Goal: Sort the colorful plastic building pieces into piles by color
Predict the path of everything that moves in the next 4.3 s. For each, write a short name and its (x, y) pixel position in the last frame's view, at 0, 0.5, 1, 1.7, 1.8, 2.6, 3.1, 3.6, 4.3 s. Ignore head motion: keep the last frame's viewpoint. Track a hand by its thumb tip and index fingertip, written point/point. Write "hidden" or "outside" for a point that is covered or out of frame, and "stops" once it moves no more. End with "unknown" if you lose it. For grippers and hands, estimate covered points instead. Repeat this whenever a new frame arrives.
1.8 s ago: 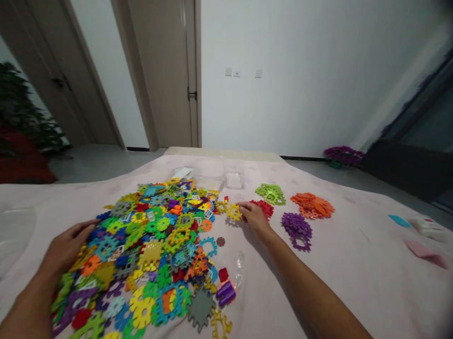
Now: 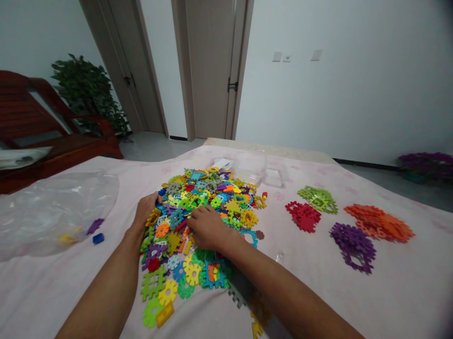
heap of mixed colorful building pieces: (195, 231) (200, 233) (207, 232) (206, 223) (207, 223) (209, 224) (202, 225) stops
left hand: (160, 196)/(160, 204) (164, 192)/(170, 194) (186, 180)/(190, 176) (174, 330)/(200, 284) (178, 319)/(202, 277) (197, 198)/(198, 199) (160, 192)/(161, 188) (158, 200)/(158, 196) (158, 198)/(158, 197)
right hand: (192, 233)/(190, 228) (225, 230)/(224, 211) (245, 325)/(237, 255) (233, 262)/(230, 212) (252, 301)/(239, 234) (202, 237)/(199, 219) (253, 219)/(247, 213) (230, 235)/(224, 232) (236, 215)/(231, 206)

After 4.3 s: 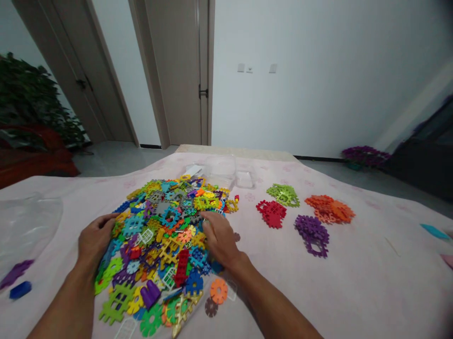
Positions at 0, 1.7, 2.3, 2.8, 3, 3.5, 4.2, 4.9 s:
small purple building piece: hidden (227, 197) (316, 227) hidden hidden hidden hidden hidden
purple toothed building piece: hidden hidden hidden hidden hidden hidden (212, 218) (227, 212)
right hand: (204, 225)/(199, 216) (230, 195)/(228, 195) (320, 221)/(319, 220) (261, 214)/(257, 212) (216, 210)/(213, 206) (210, 233)/(205, 227) (214, 222)/(206, 216) (233, 213)/(229, 212)

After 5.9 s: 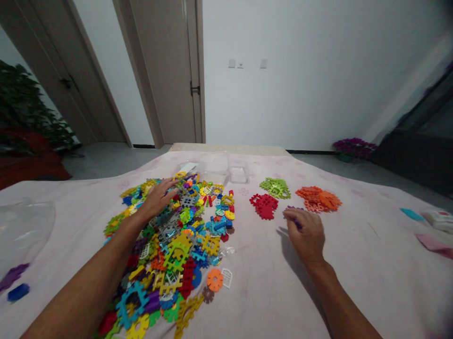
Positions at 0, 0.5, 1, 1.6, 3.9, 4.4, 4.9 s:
heap of mixed colorful building pieces: (168, 247) (165, 249) (168, 249) (167, 247) (162, 240) stops
purple toothed building piece: hidden hidden hidden hidden (177, 245) (186, 225) (180, 275)
left hand: (176, 191)/(179, 185) (154, 223)/(161, 217) (154, 222)/(158, 212) (148, 225)/(153, 220) (128, 213)/(125, 212) unknown
right hand: (289, 220)/(283, 216) (163, 282)/(153, 264) (192, 226)/(188, 215) (187, 223)/(181, 215) (182, 234)/(182, 232) (182, 224)/(188, 217) (194, 214)/(197, 212)

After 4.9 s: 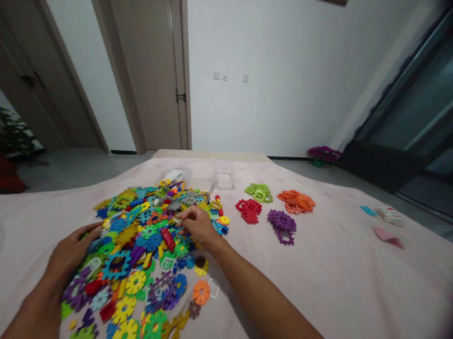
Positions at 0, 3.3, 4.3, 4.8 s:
heap of mixed colorful building pieces: (145, 254) (142, 255) (145, 242) (155, 231)
right hand: (179, 223)/(182, 220) outside (191, 245)/(189, 239) (214, 230)/(207, 223)

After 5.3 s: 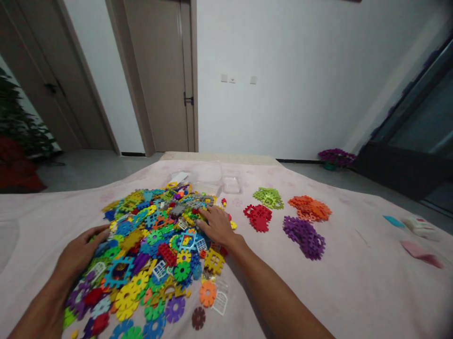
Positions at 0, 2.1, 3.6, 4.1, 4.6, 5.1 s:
heap of mixed colorful building pieces: (149, 254) (161, 258) (157, 265) (159, 263) (163, 263) (157, 264)
left hand: (107, 228)/(108, 229) (167, 205)/(166, 205) (137, 208)/(137, 208) (130, 215)/(140, 204) (156, 223)/(158, 207) (160, 207)/(165, 210)
right hand: (197, 222)/(198, 212) (206, 222)/(201, 229) (221, 214)/(215, 218) (220, 214)/(215, 218) (220, 215)/(215, 219) (177, 214)/(170, 208)

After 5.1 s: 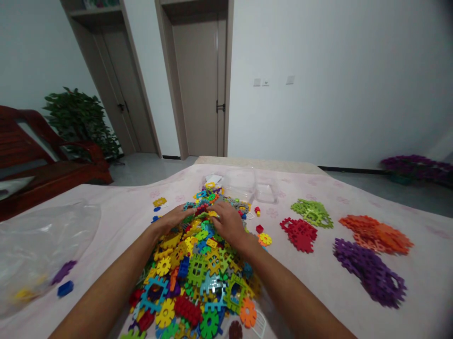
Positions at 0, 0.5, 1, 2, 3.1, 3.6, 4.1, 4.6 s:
red building piece: (200, 215) (205, 206) (206, 209) (310, 232) hidden hidden hidden hidden
right hand: (213, 217)/(207, 212) (208, 210)/(202, 201) (210, 211)/(207, 207) (311, 229)/(310, 227) (229, 272)/(222, 266) (190, 273)/(189, 263) (210, 242)/(204, 239) (255, 237)/(253, 228)

